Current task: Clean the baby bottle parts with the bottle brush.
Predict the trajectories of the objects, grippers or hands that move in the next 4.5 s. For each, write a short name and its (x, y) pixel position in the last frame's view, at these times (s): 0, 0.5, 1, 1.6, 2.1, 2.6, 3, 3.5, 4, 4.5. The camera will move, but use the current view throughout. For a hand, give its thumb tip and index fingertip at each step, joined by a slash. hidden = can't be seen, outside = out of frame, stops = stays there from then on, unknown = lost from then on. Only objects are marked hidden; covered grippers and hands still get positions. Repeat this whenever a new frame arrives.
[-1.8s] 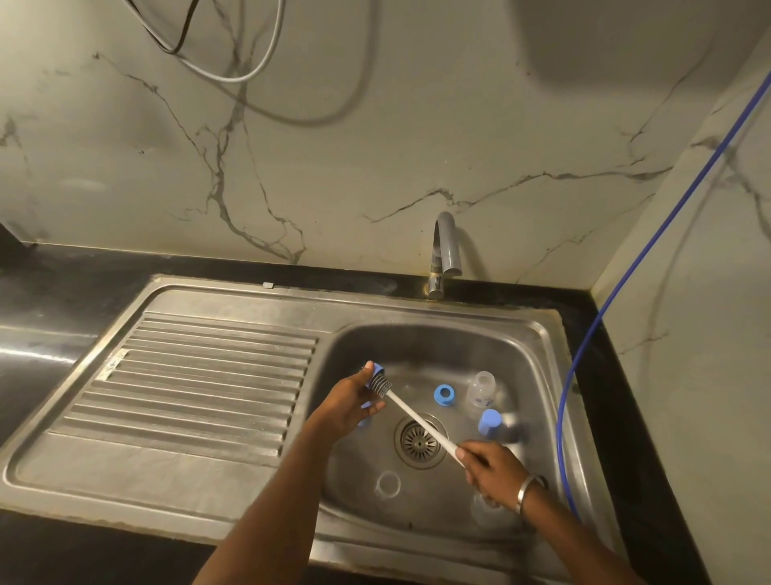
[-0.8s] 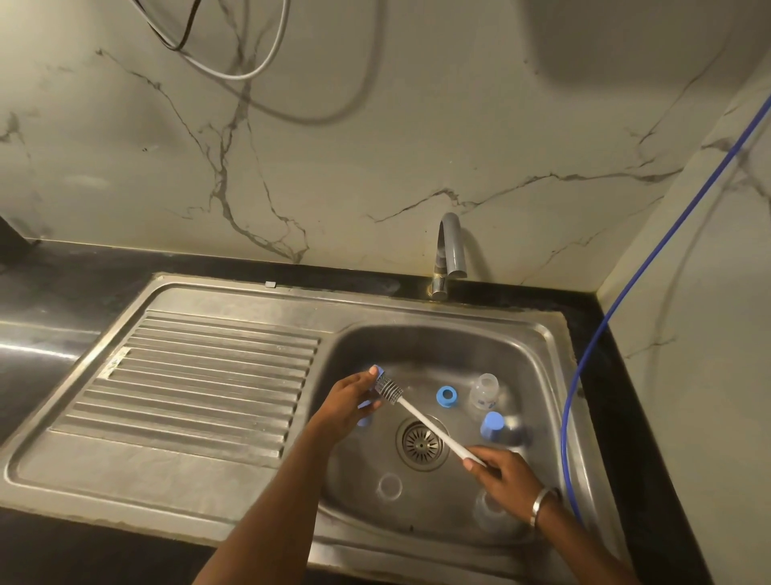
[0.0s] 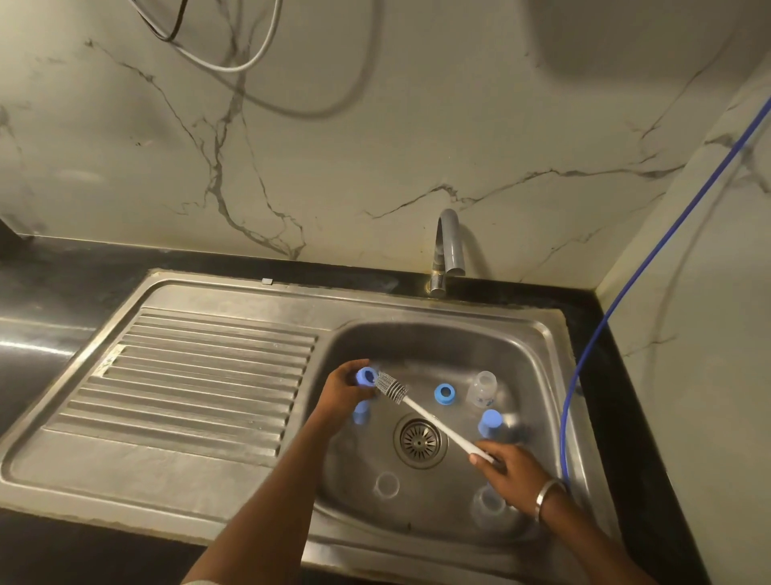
white bottle brush with grey bristles: (435, 421) (438, 429) (436, 430) (430, 419) (424, 405) (420, 404) (426, 407) (434, 401) (440, 405) (438, 409)
periwinkle blue screw ring: (366, 376) (379, 391) (375, 390) (364, 373) (369, 377) (366, 370) (365, 370) (371, 372) (374, 376) (379, 382)
left hand: (377, 398)/(369, 368) (379, 408)/(388, 380) (385, 395)/(383, 382) (377, 365)/(376, 375) (366, 367)/(377, 369) (358, 357)/(380, 366) (355, 356)/(380, 377) (358, 363)/(384, 376) (377, 359)/(390, 369) (373, 356)/(395, 368)
right hand: (472, 458)/(468, 463) (476, 455)/(476, 461) (472, 469)/(463, 457) (463, 453)/(470, 464) (458, 443)/(467, 457) (457, 437)/(460, 452) (460, 444)/(461, 445) (467, 442)/(466, 441) (473, 444)/(470, 444) (470, 448)/(467, 449)

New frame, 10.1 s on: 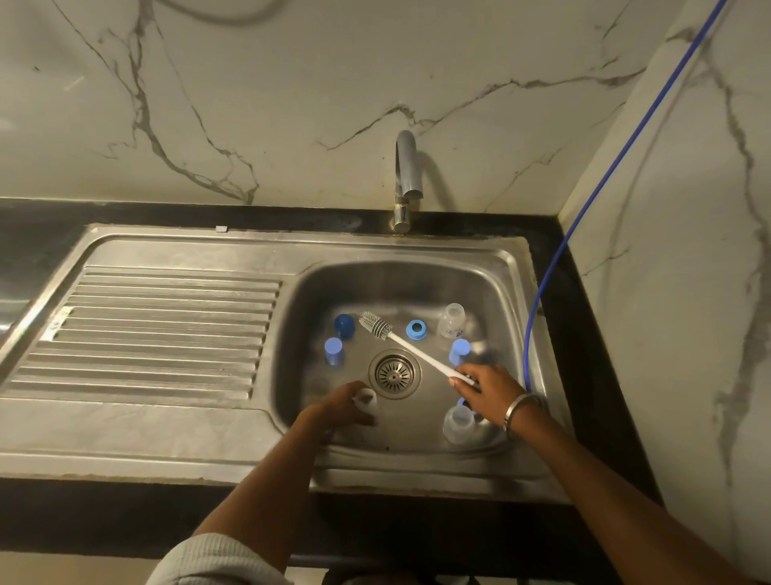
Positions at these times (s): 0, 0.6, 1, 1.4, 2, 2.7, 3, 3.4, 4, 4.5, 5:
white bottle brush with grey bristles: (418, 351) (420, 349) (424, 343) (424, 348) (410, 365) (398, 369) (393, 365) (396, 362) (391, 369) (387, 361) (393, 357)
small clear baby bottle: (365, 403) (345, 342) (340, 339) (328, 317) (335, 328) (353, 332) (344, 337) (342, 328) (341, 331) (341, 323) (346, 326)
left hand: (375, 422)/(370, 395) (358, 331)/(356, 328) (347, 335)/(351, 327) (325, 307)/(326, 314) (334, 307)/(339, 322) (350, 310)/(358, 319) (341, 314)/(348, 323) (335, 304)/(345, 309) (335, 308)/(344, 318) (329, 302)/(339, 309) (337, 302)/(346, 309)
right hand: (453, 379)/(455, 386) (455, 376)/(455, 381) (459, 373)/(458, 378) (460, 375)/(458, 379) (443, 396)/(445, 386) (417, 399)/(433, 387) (429, 380)/(435, 393) (420, 386)/(429, 400) (418, 390)/(420, 400) (413, 384)/(414, 399) (415, 379)/(419, 394)

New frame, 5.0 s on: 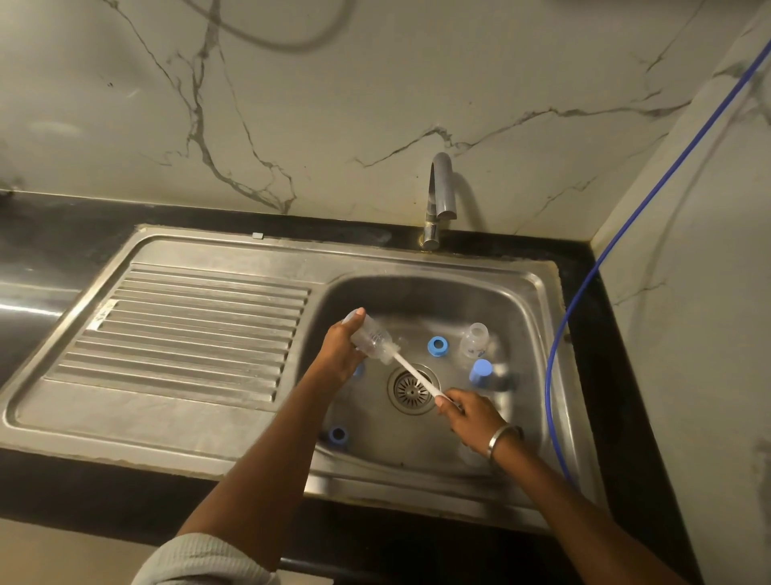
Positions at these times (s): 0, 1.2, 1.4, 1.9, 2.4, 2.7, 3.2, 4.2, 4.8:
small clear baby bottle: (371, 338) (368, 339) (372, 338) (368, 330) (363, 334) (358, 334) (354, 330) (366, 329) (366, 335)
left hand: (363, 313)/(371, 321) (359, 315)/(368, 324) (364, 312)/(372, 321) (358, 307)/(370, 317) (352, 310)/(360, 318) (346, 313)/(359, 323) (342, 307)/(358, 319) (354, 306)/(364, 315) (354, 312)/(368, 323)
right hand: (436, 396)/(438, 412) (445, 402)/(452, 407) (435, 418)/(437, 419) (433, 413)/(447, 424) (442, 407)/(450, 415) (449, 397)/(463, 404) (450, 392)/(462, 402) (444, 403)/(453, 414) (442, 389)/(445, 399)

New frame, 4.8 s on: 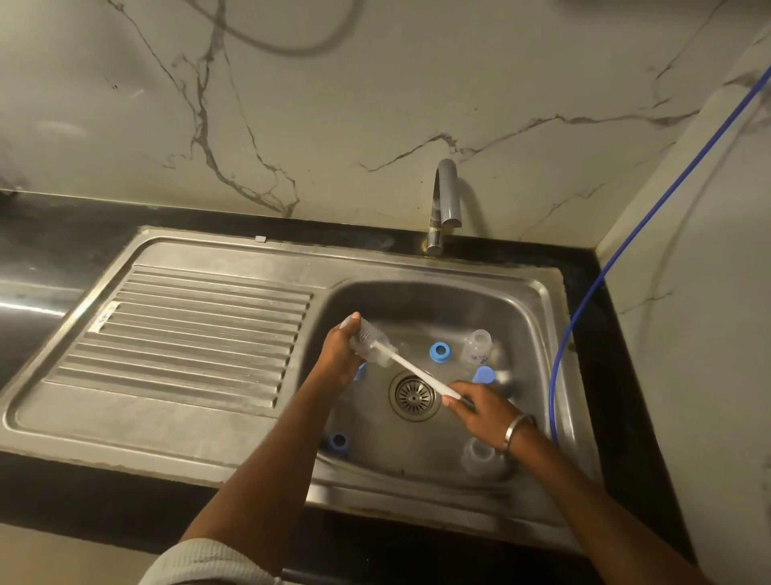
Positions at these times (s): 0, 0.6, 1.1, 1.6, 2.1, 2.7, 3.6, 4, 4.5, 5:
white bottle brush with grey bristles: (416, 370) (416, 378) (428, 376) (445, 365) (445, 350) (450, 346) (451, 345) (461, 346) (454, 349) (461, 343)
small clear baby bottle: (369, 341) (364, 335) (360, 331) (354, 323) (377, 330) (385, 332) (389, 330) (389, 328) (394, 333) (397, 335)
left hand: (357, 318)/(371, 329) (355, 311)/(363, 318) (349, 306)/(350, 310) (339, 301)/(345, 304) (372, 320)/(372, 323) (382, 323)/(388, 326) (404, 345)/(389, 314) (394, 336)/(381, 312) (404, 350)/(387, 315) (396, 355)/(394, 317)
right hand: (445, 398)/(448, 408) (444, 407)/(450, 419) (461, 407)/(464, 418) (486, 405)/(481, 415) (475, 389)/(476, 400) (480, 386)/(483, 385) (483, 383)/(485, 384) (491, 384)/(490, 375) (489, 386)/(487, 379) (493, 383)/(492, 374)

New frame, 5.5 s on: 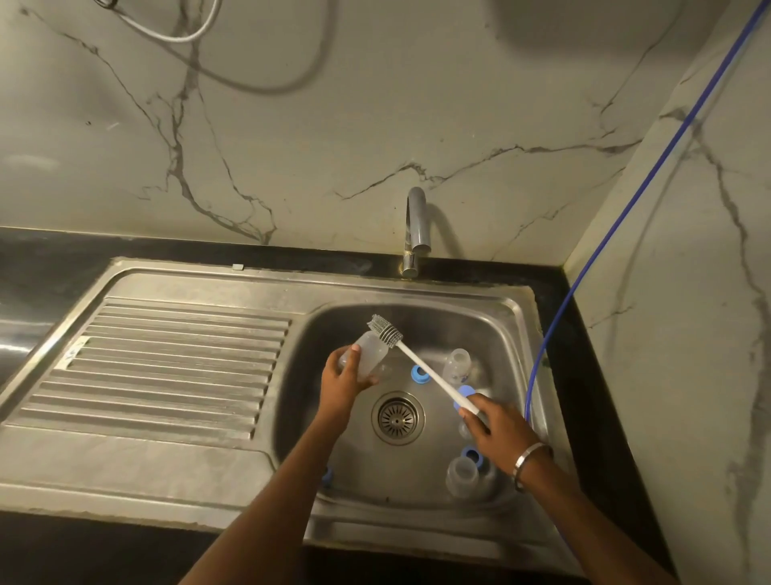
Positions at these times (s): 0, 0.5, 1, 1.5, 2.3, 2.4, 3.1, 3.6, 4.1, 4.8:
white bottle brush with grey bristles: (428, 370) (426, 366) (431, 374) (427, 385) (431, 372) (438, 372) (432, 349) (407, 361) (413, 370) (432, 367)
small clear baby bottle: (365, 356) (362, 356) (361, 352) (366, 352) (369, 363) (368, 363) (412, 395) (407, 421) (390, 432) (369, 447)
left hand: (360, 350)/(357, 349) (348, 360)/(372, 370) (342, 362)/(368, 370) (341, 347)/(350, 356) (369, 372)/(362, 347) (368, 372)/(360, 347) (406, 408)/(405, 390) (413, 432)/(412, 404) (369, 455)/(381, 428) (376, 469)/(379, 447)
right hand: (462, 407)/(463, 400) (461, 404)/(462, 398) (463, 408)/(468, 415) (457, 413)/(461, 421) (462, 406)/(465, 408) (467, 405)/(470, 409) (441, 405)/(444, 399) (422, 423)/(427, 409) (429, 424)/(432, 415) (444, 419)/(446, 413)

